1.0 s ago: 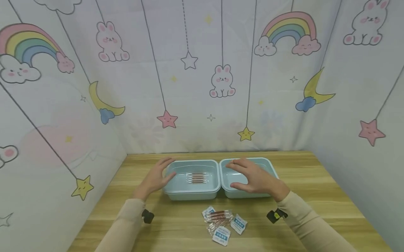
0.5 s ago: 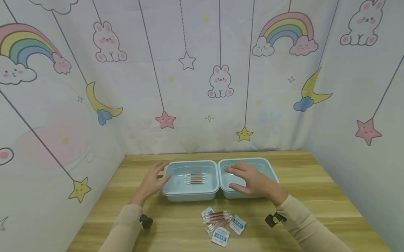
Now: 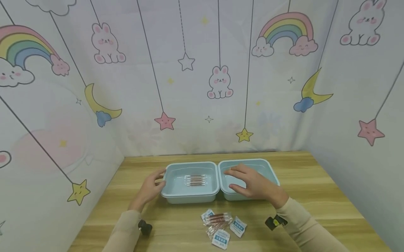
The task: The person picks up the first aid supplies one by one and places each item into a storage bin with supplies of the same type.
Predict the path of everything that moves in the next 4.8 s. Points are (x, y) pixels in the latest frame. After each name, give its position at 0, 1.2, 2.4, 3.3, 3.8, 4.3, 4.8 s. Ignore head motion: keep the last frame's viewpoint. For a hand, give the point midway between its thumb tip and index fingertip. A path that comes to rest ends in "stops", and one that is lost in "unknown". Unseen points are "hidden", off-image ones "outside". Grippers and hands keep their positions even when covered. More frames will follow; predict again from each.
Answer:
right hand: (223, 179) (219, 194) (219, 204) (219, 206) (219, 208) (219, 211) (219, 212)

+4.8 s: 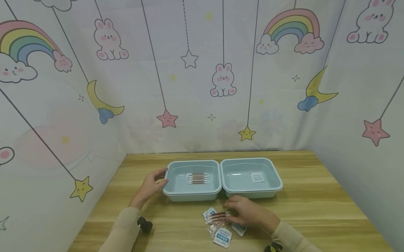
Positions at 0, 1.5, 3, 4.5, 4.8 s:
clear packet of brown iodine swabs: (219, 215) (221, 216) (219, 204) (213, 185) (212, 182)
right hand: (221, 211) (223, 212) (224, 203) (217, 185) (216, 183)

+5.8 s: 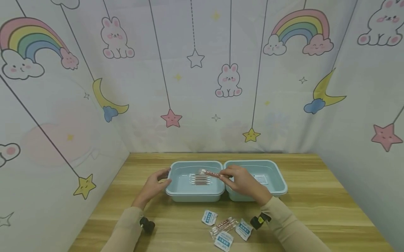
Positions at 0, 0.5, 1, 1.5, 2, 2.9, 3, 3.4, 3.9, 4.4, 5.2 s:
clear packet of brown iodine swabs: (213, 174) (211, 172) (209, 170) (209, 169) (207, 173) (202, 189) stops
right hand: (215, 176) (214, 174) (212, 173) (211, 172) (209, 173) (212, 174) (212, 174) (213, 175) (215, 180) (217, 185) (219, 192)

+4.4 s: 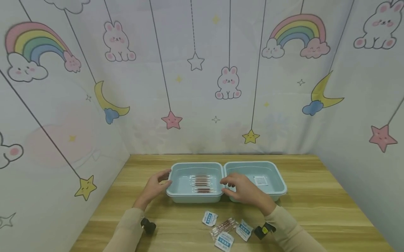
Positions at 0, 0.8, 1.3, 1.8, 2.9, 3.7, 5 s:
white and blue alcohol wipe sachet: (224, 241) (224, 241) (224, 241) (224, 241) (224, 241) (224, 241) (220, 232)
right hand: (217, 186) (219, 192) (220, 196) (220, 204) (220, 209) (223, 216) (227, 219)

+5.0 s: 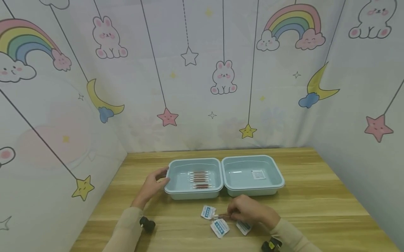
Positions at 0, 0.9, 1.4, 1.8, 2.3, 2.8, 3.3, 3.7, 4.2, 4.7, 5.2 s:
clear packet of brown iodine swabs: (225, 216) (224, 209) (224, 207) (222, 203) (220, 197) (218, 190) (216, 184) (217, 180) (215, 176) (213, 172) (213, 171)
white and blue alcohol wipe sachet: (220, 228) (216, 219) (216, 216) (216, 212) (219, 225) stops
right hand: (227, 214) (225, 208) (225, 206) (225, 203) (223, 198) (220, 190) (218, 186) (218, 182) (218, 177) (215, 174) (214, 173)

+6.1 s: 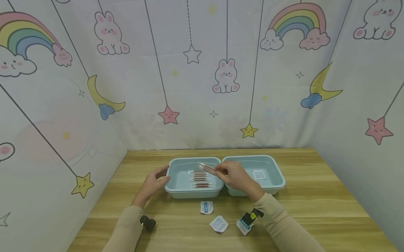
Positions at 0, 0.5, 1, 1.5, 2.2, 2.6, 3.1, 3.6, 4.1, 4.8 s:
clear packet of brown iodine swabs: (210, 169) (207, 169) (202, 183) stops
right hand: (211, 171) (208, 171) (208, 172) (209, 171) (213, 168) (220, 164) (233, 158) (241, 157) (249, 156) (258, 157)

